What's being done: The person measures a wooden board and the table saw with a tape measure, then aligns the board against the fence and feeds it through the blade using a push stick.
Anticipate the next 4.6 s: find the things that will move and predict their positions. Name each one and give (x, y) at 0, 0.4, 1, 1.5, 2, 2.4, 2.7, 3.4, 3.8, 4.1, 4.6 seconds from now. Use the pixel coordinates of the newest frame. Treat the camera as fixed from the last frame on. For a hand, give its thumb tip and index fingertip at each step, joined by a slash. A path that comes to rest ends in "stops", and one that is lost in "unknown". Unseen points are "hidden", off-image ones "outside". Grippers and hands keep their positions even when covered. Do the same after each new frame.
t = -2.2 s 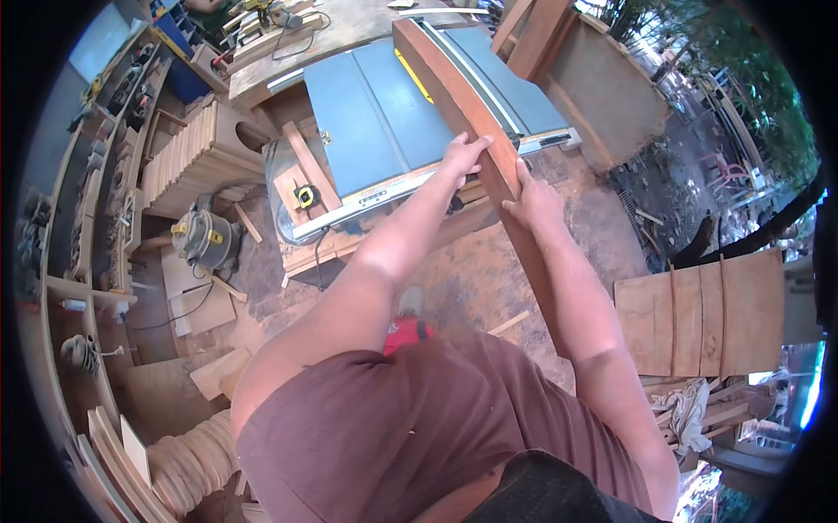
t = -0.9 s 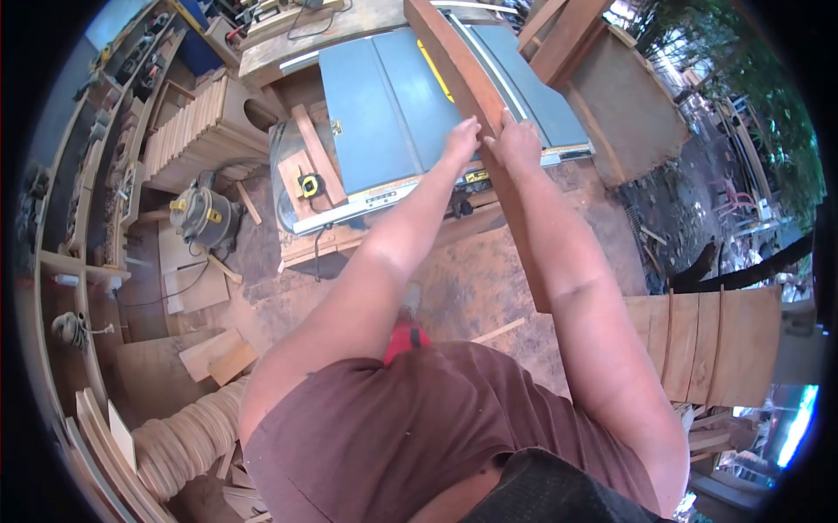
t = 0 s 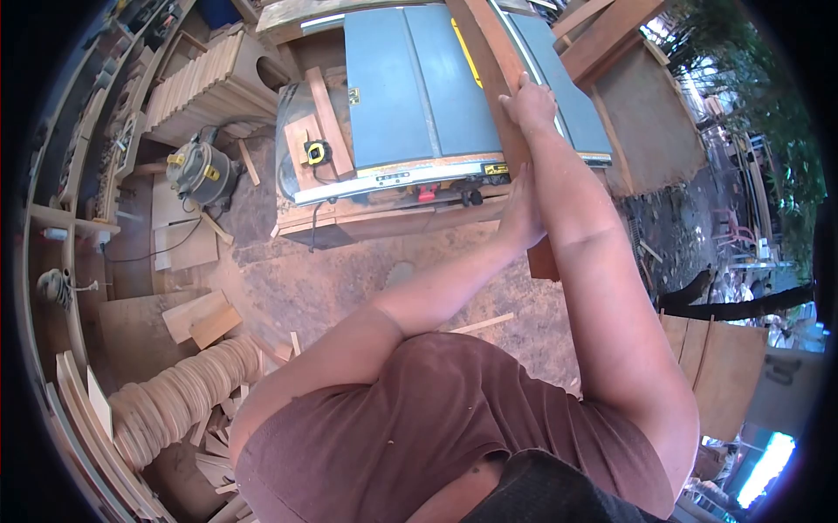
long reddish-brown wooden board: (504, 85) (500, 72) (495, 47) (516, 70) (519, 61) (511, 52) (501, 52) (479, 50) (466, 27) (465, 14) outside
left hand: (567, 200)/(543, 157) (560, 177)/(539, 139) (548, 136)/(536, 112) (536, 137)/(505, 106) (528, 114)/(501, 85) (513, 90)/(495, 74) (393, 87)/(366, 72) (375, 112)/(345, 106) (375, 115)/(346, 105) (375, 116)/(346, 104) (423, 52)/(403, 37)
right hand: (504, 95)/(526, 73) (498, 82)/(520, 64) (489, 60)/(510, 48) (542, 172)/(546, 155) (533, 132)/(539, 123) (524, 114)/(527, 100) (516, 101)/(520, 86) (502, 74)/(506, 63) (497, 63)/(501, 52) (494, 53)/(498, 40) (492, 45)/(496, 31)

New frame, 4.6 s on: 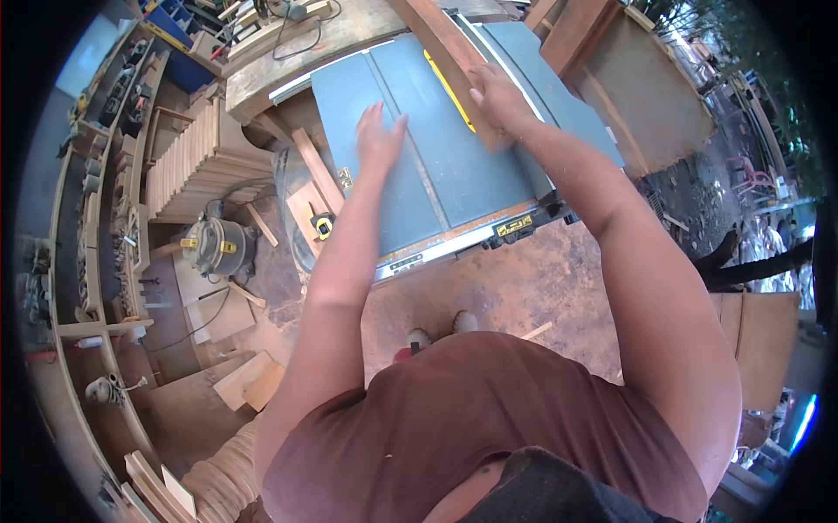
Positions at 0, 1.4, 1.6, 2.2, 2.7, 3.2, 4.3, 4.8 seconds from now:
long reddish-brown wooden board: (435, 33) (409, 14) (406, 11) (407, 13) outside outside (335, 69) (350, 86)
left hand: (403, 115)/(376, 100) (466, 91)/(451, 53) (470, 88)/(451, 51) (345, 107)/(322, 111) (345, 107)/(319, 109) (337, 103)/(315, 109) (370, 98)/(331, 73) (378, 145)/(333, 113)
right hand: (475, 87)/(476, 68) (460, 66)/(460, 48) (456, 61)/(457, 45) (441, 41)/(441, 28) (418, 13)/(417, 2) (403, 0)/outside (433, 307)/(434, 302) (458, 299)/(463, 289)

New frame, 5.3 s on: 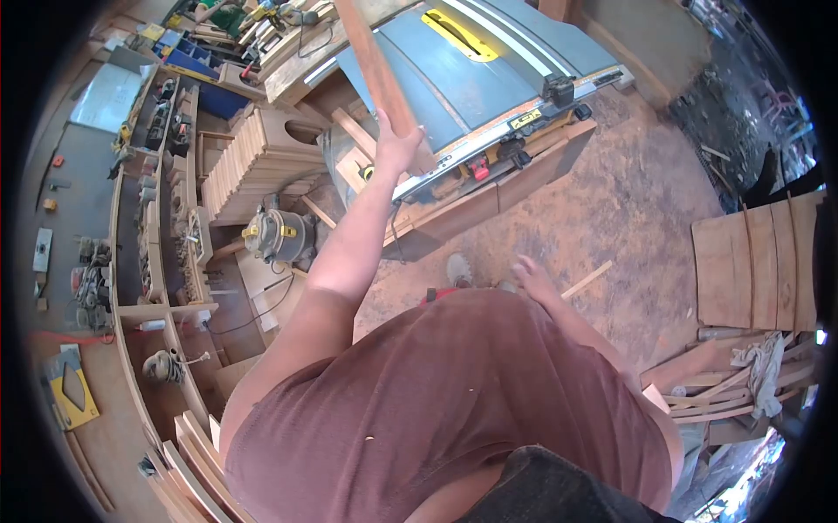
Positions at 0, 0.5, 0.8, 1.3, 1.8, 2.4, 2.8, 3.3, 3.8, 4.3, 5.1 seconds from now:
long reddish-brown wooden board: (376, 72) (376, 88) (375, 94) (387, 117) (382, 120) (382, 120) (382, 120) (382, 120) (382, 120) (364, 130) (343, 92)
left hand: (424, 125)/(374, 110) (428, 151)/(378, 129) (427, 152)/(378, 130) (440, 196)/(410, 159) (462, 262)/(476, 263) outside/(430, 509) (423, 257)/(442, 221) (394, 279)/(402, 256) (394, 290)/(396, 262) (393, 279)/(394, 258) (394, 165)/(407, 121)
right hand: (516, 264)/(519, 253) (543, 274)/(542, 260) (552, 274)/(554, 256) (521, 269)/(523, 248) (528, 262)/(528, 251) (520, 283)/(521, 272) (530, 278)/(531, 267) (510, 264)/(509, 252) (502, 263)/(503, 244) (424, 221)/(445, 164) (451, 234)/(486, 197)

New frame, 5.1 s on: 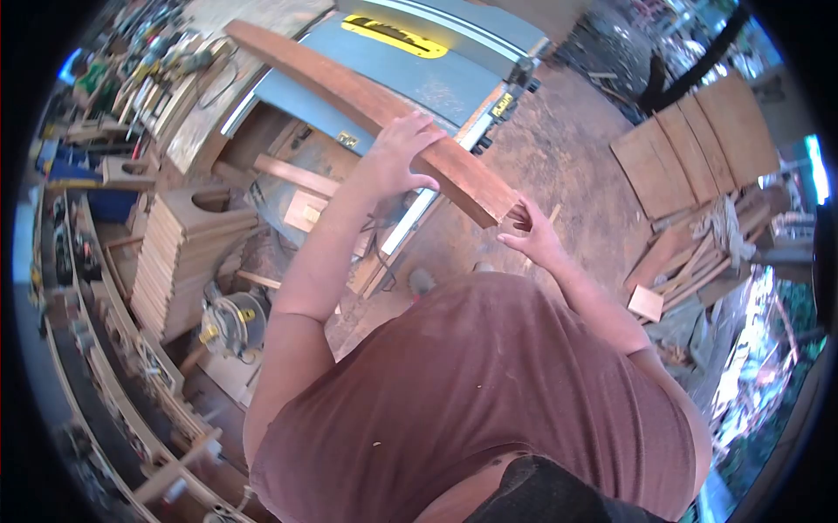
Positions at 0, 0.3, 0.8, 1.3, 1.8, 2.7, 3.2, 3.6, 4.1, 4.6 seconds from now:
long reddish-brown wooden board: (371, 105) (397, 107) (440, 106) (460, 119) (398, 102) (415, 78) (512, 76) (536, 82) stops
left hand: (433, 183)/(443, 129) (428, 171)/(453, 124) (456, 168)/(467, 119) (448, 168)/(430, 133) (334, 170)/(309, 163) (402, 66)/(347, 72) (446, 54)/(399, 61) (488, 67)/(452, 68) (478, 67)/(461, 74) (475, 71)/(464, 77)
right hand: (501, 234)/(518, 188) (522, 253)/(531, 223) (539, 228)/(538, 200) (547, 222)/(538, 185) (553, 227)/(556, 198) (562, 197)/(573, 170) (593, 191)/(602, 171) (593, 191)/(597, 163) (593, 196)/(591, 157) (588, 206)/(591, 167)

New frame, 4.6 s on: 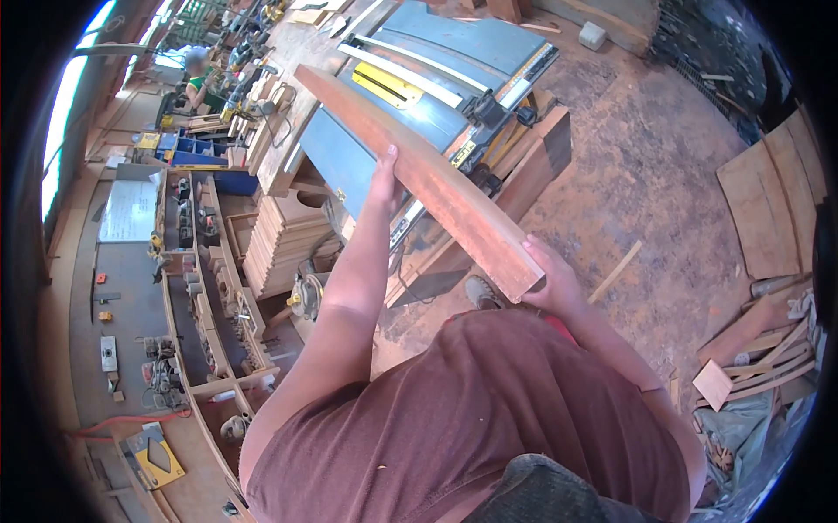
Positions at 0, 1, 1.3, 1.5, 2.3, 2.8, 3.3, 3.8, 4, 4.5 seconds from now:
long reddish-brown wooden board: (411, 160) (396, 170) (396, 167) (401, 162) (411, 154) (412, 155) (433, 173) (431, 176) (430, 176) (425, 170)
left hand: (391, 143)/(405, 139) (374, 165)/(390, 157) (377, 160)/(392, 153) (384, 151)/(394, 146) (401, 136)/(397, 136) (399, 137)/(402, 137) stops
right hand: (519, 290)/(529, 242) (513, 292)/(508, 256) (513, 291)/(514, 251) (516, 289)/(521, 244) (521, 284)/(532, 237) (521, 284)/(533, 237) (525, 284)/(537, 234) (541, 301)/(555, 269) (539, 296)/(557, 255) (519, 288)/(531, 232)

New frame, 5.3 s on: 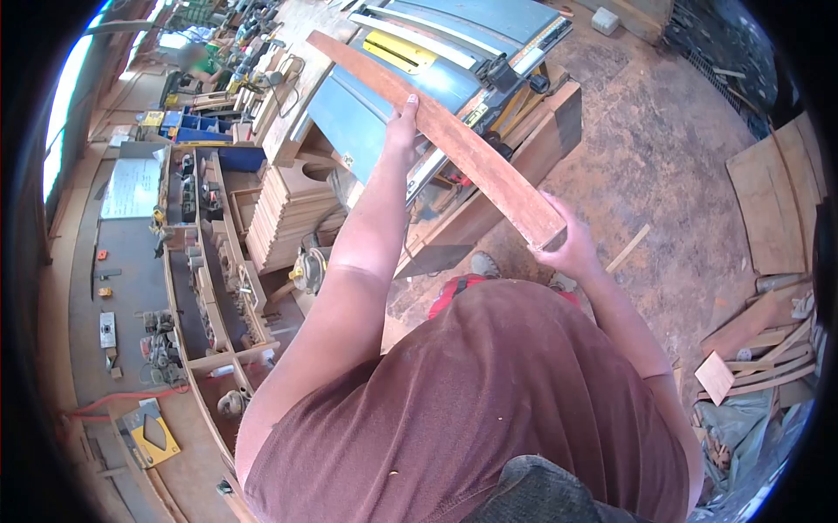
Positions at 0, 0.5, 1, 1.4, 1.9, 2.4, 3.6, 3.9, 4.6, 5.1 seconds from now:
long reddish-brown wooden board: (433, 122) (432, 121) (426, 118) (422, 115) (420, 114) (405, 111) (310, 94) (319, 89) stops
left hand: (412, 93)/(419, 100) (412, 94)/(418, 99) (411, 93)/(412, 96) (411, 92)/(409, 95) (410, 92)/(406, 93) (404, 95)/(395, 101) (322, 91)/(299, 88) (362, 70)/(341, 56) (457, 49)/(438, 44) (472, 48)/(447, 50)
right hand: (535, 245)/(547, 192) (534, 247)/(547, 193) (531, 247)/(546, 193) (531, 245)/(545, 193) (530, 247)/(545, 194) (516, 245)/(530, 193) (483, 149)/(488, 144) (581, 67)/(579, 73) (565, 51)/(555, 62) (563, 81)/(553, 99)

